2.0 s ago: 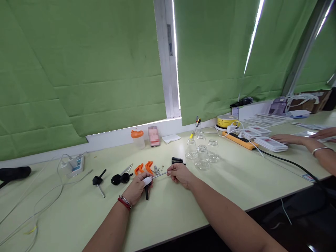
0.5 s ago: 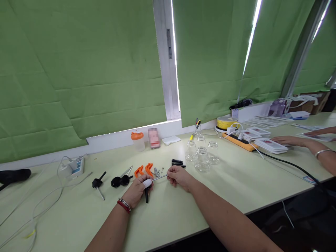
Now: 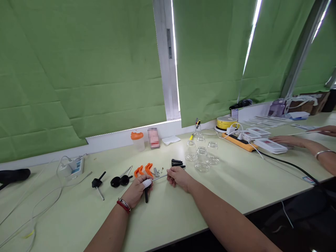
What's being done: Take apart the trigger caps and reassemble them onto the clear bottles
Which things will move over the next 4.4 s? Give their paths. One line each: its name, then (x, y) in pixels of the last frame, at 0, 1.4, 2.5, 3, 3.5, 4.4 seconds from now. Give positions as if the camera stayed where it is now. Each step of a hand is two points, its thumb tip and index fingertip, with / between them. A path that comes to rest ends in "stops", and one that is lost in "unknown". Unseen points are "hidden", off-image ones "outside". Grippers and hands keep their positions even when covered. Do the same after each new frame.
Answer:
black trigger cap with tube: (146, 187) (146, 185) (146, 185) (145, 184) (137, 179) (105, 181)
left hand: (153, 180)/(153, 181) (154, 189)/(153, 181) (153, 187)/(153, 181) (153, 186)/(153, 182) (142, 176)/(142, 174) (113, 177)/(106, 178)

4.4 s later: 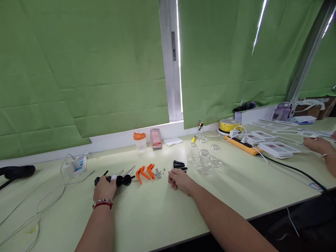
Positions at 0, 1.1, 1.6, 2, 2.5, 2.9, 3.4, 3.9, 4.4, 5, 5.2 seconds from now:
black trigger cap with tube: (97, 181) (98, 179) (85, 188) (106, 178) (146, 158) (144, 174) (143, 176) (147, 178) (148, 181) stops
left hand: (116, 176)/(108, 177) (103, 178)/(102, 179) (104, 185)/(98, 187) unknown
right hand: (169, 172)/(170, 179) (170, 176)/(166, 177) (170, 179)/(169, 181) (169, 179)/(168, 181) (166, 173)/(167, 176) (160, 178)/(162, 180) (163, 176)/(166, 178) (166, 173)/(170, 174) (168, 172)/(170, 173) stops

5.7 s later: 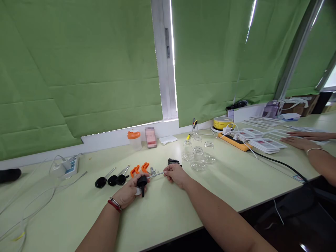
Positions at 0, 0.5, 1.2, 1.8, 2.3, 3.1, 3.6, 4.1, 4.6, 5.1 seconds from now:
left hand: (141, 194)/(148, 176) (147, 183)/(148, 178) stops

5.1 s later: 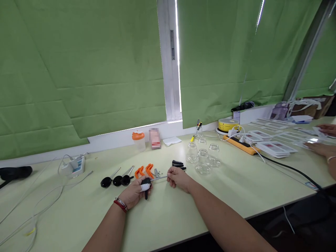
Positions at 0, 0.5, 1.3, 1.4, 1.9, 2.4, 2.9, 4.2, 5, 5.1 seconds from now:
black trigger cap with tube: (146, 183) (146, 183) (145, 184) (139, 180) (97, 178) (105, 179) stops
left hand: (151, 185)/(151, 179) (151, 185)/(151, 180) (150, 185)/(152, 178) (143, 180)/(145, 173) (103, 174)/(101, 174) (112, 175)/(109, 176) stops
right hand: (168, 174)/(168, 176) (165, 174)/(168, 176) (165, 175)/(168, 178) (165, 171)/(168, 177) (165, 173)/(168, 179) (164, 174)/(167, 179) (179, 158)/(179, 162) (175, 162)/(175, 168) (176, 162)/(176, 166) (177, 162)/(177, 165)

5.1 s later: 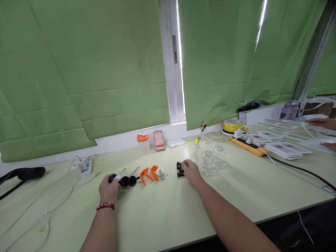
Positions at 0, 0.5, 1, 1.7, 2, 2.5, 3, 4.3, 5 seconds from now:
black plastic nozzle tube: (181, 174) (181, 174) (181, 174) (181, 174) (181, 174) (181, 174) (178, 174) (162, 190) (160, 195)
left hand: (118, 176)/(116, 175) (121, 179)/(119, 176) (121, 183)/(118, 178) (158, 183)/(157, 168) (172, 200)/(176, 190) (169, 195)/(173, 184) (167, 197)/(169, 191) (161, 202)/(169, 189) (162, 201)/(168, 195)
right hand: (182, 163)/(181, 166) (179, 171)/(178, 172) (179, 172)/(178, 173) (161, 192)/(161, 174) (156, 225)/(150, 211) (159, 211)/(152, 206) (182, 175)/(180, 175) (174, 179)/(169, 177) (172, 184)/(170, 185)

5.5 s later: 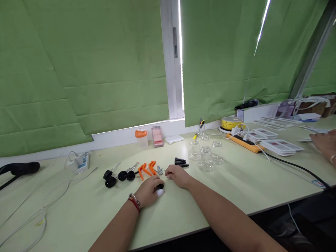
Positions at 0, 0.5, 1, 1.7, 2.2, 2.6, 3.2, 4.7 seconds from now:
black plastic nozzle tube: (160, 187) (159, 185) (158, 182) (157, 180) (159, 178) (163, 179) stops
left hand: (162, 191)/(165, 187) (161, 189)/(164, 184) (161, 184)/(159, 184) (161, 179)/(159, 179) (164, 182)/(163, 180) (169, 183)/(167, 182) stops
right hand: (168, 176)/(165, 177) (172, 175)/(170, 174) (175, 175)/(173, 175) (172, 182)/(170, 184) (168, 175)/(167, 177) (163, 175)/(164, 177) (162, 177)/(164, 177) (165, 170)/(161, 168)

